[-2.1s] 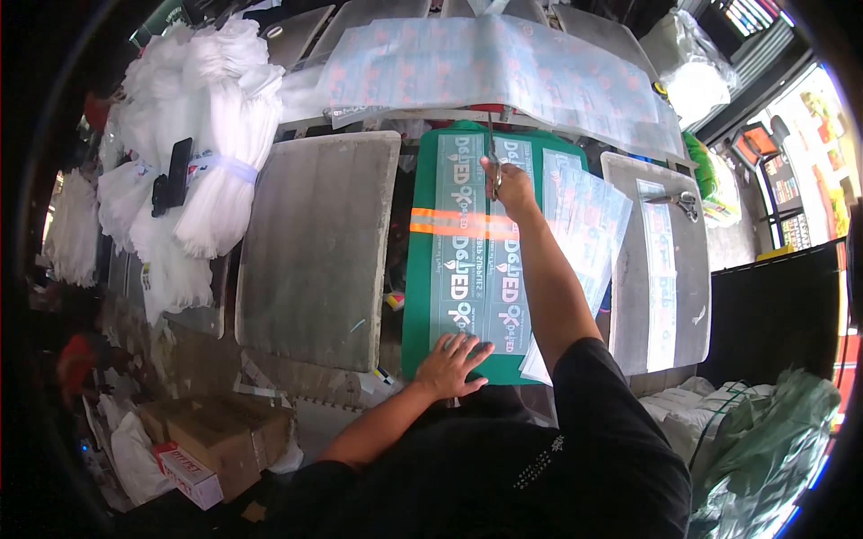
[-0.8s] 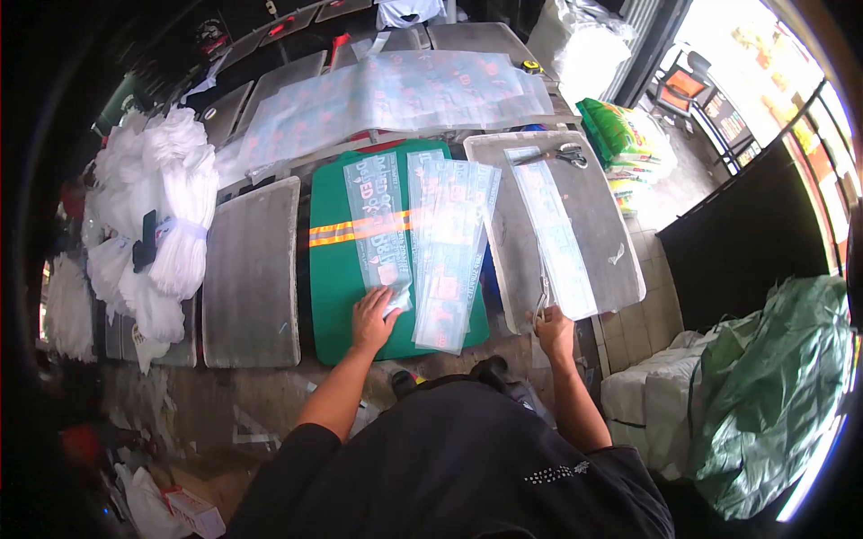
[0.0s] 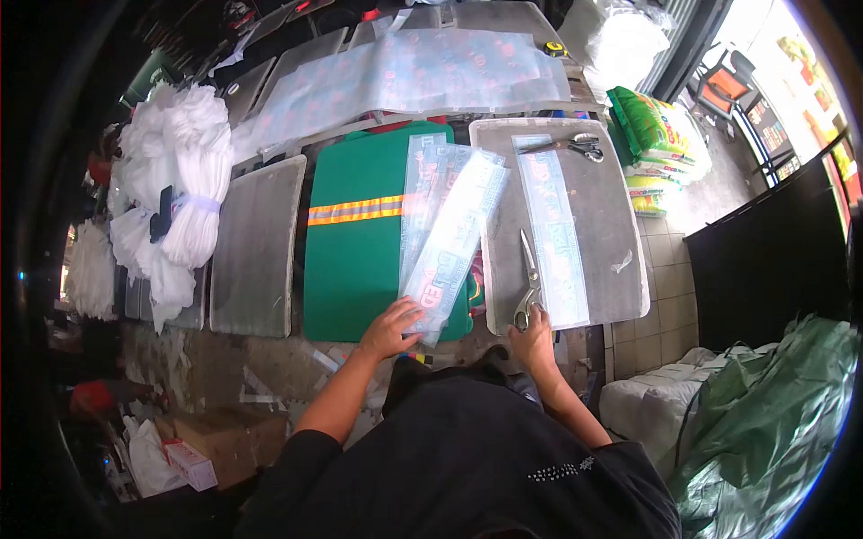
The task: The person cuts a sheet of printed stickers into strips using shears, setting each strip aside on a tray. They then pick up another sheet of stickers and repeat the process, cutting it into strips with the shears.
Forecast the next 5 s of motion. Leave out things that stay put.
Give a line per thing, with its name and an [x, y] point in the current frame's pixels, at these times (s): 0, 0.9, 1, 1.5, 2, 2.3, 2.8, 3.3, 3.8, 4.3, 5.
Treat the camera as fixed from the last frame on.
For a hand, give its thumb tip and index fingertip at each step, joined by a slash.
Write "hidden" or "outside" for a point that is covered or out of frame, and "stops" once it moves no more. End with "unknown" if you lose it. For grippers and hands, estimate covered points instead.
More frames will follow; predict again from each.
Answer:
stack of sticker strips: [434, 216] [436, 249] [432, 261] [423, 283] [517, 251] [583, 166] [577, 219] stops
large printed sticker sheet: [391, 74] [391, 74] [391, 74] [391, 74] [391, 74] [391, 74] [391, 74] [386, 83] [369, 106] [388, 182] [371, 187]
left hand: [420, 333]/[423, 309] [417, 358]/[423, 312] [411, 364]/[425, 323] [385, 257]/[414, 254] [475, 173]/[471, 160] [551, 94]/[535, 75] [361, 111]/[356, 107] [361, 102]/[361, 91] [355, 160]/[358, 154] [305, 270]/[286, 272] [306, 304]/[307, 323]
right hand: [511, 325]/[532, 302] [444, 305]/[472, 292] [449, 324]/[474, 303] [420, 340]/[445, 305] [538, 283]/[549, 253] [611, 234]/[606, 222] [603, 278]/[617, 271] [466, 237]/[474, 228] [439, 199]/[439, 216] [465, 194]/[465, 196] [463, 192]/[464, 195]

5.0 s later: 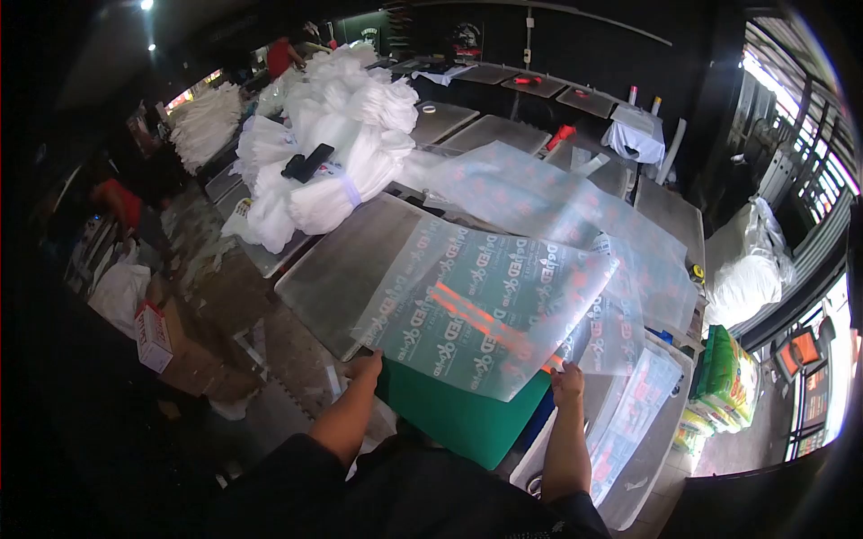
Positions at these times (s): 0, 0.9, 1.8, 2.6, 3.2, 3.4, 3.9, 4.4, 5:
large metal shears: [537, 481] [537, 481] [537, 481] [562, 467] [534, 476] [483, 475] [426, 463] [432, 442] [440, 428]
large printed sticker sheet: [499, 303] [412, 292] [429, 303] [418, 303] [424, 310] stops
left hand: [380, 351]/[366, 362] [318, 184]/[311, 181] [324, 292]/[319, 276] [407, 399]/[425, 375] [440, 403]/[451, 382] [438, 399]/[447, 379] [437, 402]/[446, 380] [433, 409]/[445, 384] [439, 414]/[443, 410]
right hand: [565, 362]/[563, 363] [468, 400]/[489, 397] [470, 412]/[485, 416] [538, 480]/[555, 479] [516, 485]/[520, 484] [454, 492]/[460, 486] [419, 485]/[408, 483] [418, 452]/[415, 457] [428, 434]/[425, 444]

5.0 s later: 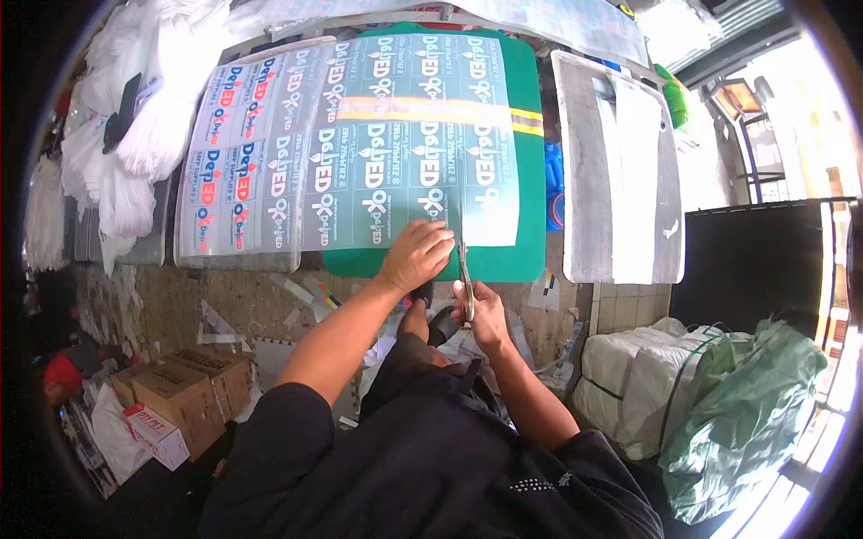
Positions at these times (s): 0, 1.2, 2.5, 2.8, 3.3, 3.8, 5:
large metal shears: [462, 264] [460, 233] [461, 192] [462, 176] [462, 153] [463, 146] [463, 91]
left hand: [447, 247]/[450, 240] [456, 282]/[464, 235] [455, 284]/[451, 246] [455, 282]/[456, 244] [459, 292]/[466, 242] stops
right hand: [454, 282]/[454, 294] [451, 252]/[454, 264] [451, 208]/[450, 226] [452, 193]/[454, 215] [453, 168]/[453, 191] [453, 164]/[454, 186] [455, 112]/[456, 132]

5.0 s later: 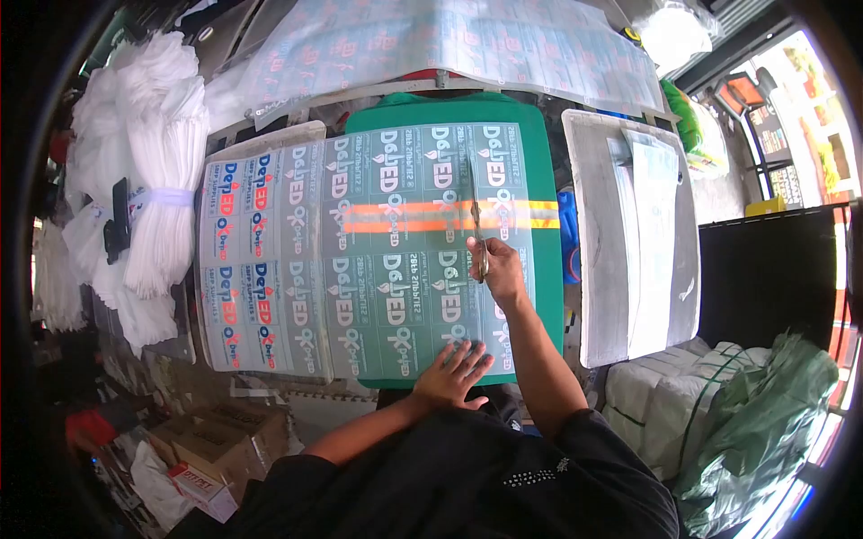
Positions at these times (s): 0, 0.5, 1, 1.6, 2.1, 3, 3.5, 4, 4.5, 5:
large metal shears: [476, 221] [474, 206] [473, 191] [497, 201] [476, 430] [425, 419] [425, 404] [427, 394] [428, 385] [427, 371]
large printed sticker sheet: [351, 251] [351, 251] [351, 251] [351, 251] [322, 261] [325, 258] stops
left hand: [485, 396]/[490, 357] [485, 396]/[490, 356] [486, 396]/[489, 355] [481, 397]/[485, 354] [418, 366]/[409, 334] unknown
right hand: [469, 235]/[472, 252] [468, 214]/[468, 233] [465, 193]/[466, 213] [487, 227]/[491, 237] [479, 454]/[480, 449] [413, 438]/[420, 438] [413, 421]/[422, 423] [417, 410]/[424, 413] [417, 401]/[423, 404] [418, 385]/[427, 391]

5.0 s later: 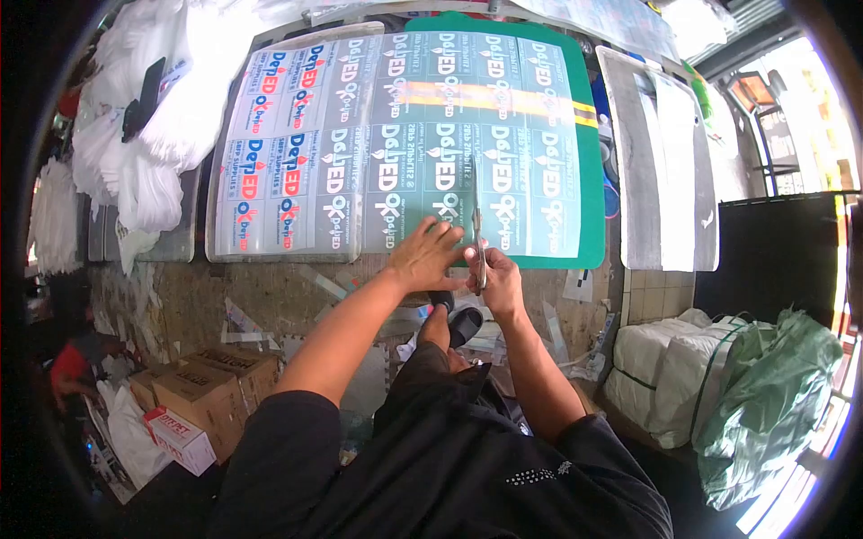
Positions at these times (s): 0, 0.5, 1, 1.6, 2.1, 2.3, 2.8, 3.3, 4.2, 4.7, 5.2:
large metal shears: [477, 233] [476, 223] [476, 201] [477, 171] [475, 126] [475, 117] [475, 102] [475, 89] [474, 67] [504, 35] [622, 230]
printed sticker strip: hidden hidden hidden hidden hidden hidden hidden hidden [498, 133] [498, 133] [516, 138]
left hand: [461, 280]/[474, 239] [463, 285]/[458, 244] [467, 283]/[456, 253] [467, 277]/[477, 241] [457, 264]/[486, 235] [456, 264]/[486, 233] [459, 261]/[484, 233] [458, 253]/[484, 231] [458, 249]/[484, 231] [467, 266]/[485, 232] [524, 237]/[525, 192]
right hand: [467, 246]/[472, 264] [466, 234]/[467, 254] [467, 213]/[470, 233] [467, 179]/[470, 202] [468, 129]/[469, 155] [468, 120]/[468, 146] [468, 107]/[470, 130] [468, 91]/[468, 116] [466, 67]/[466, 91] [496, 32]/[492, 58] [613, 238]/[605, 252]

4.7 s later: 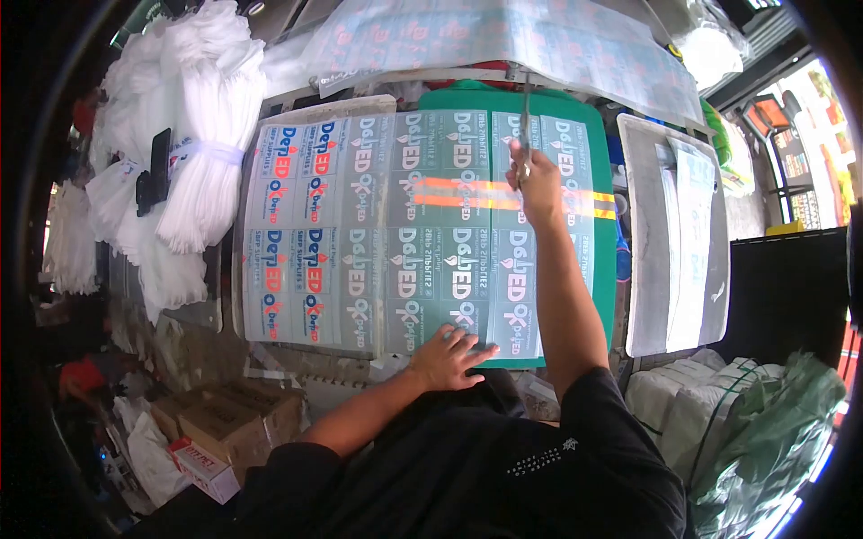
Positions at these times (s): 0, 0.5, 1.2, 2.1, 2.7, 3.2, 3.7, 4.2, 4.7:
large metal shears: [523, 139] [626, 337] [549, 398] [474, 401] [470, 389] [476, 369] [479, 357] [479, 346] [480, 331]
large printed sticker sheet: [364, 229] [364, 229] [368, 231] [395, 230] stops
printed sticker strip: [515, 236] [532, 237] [567, 243] stops
left hand: [480, 372]/[497, 346] [533, 345]/[537, 304] [471, 330]/[455, 295] [455, 324]/[449, 295] [464, 348]/[466, 344] [462, 351]/[465, 348] [469, 360]/[472, 343] [472, 366]/[489, 334] [471, 368]/[484, 337]
right hand: [514, 138]/[509, 163] [616, 346]/[608, 356] [534, 425]/[536, 425] [470, 425]/[468, 421] [460, 405]/[462, 415] [467, 384]/[470, 394] [472, 372]/[473, 383] [468, 366]/[469, 371] [471, 349]/[473, 355]

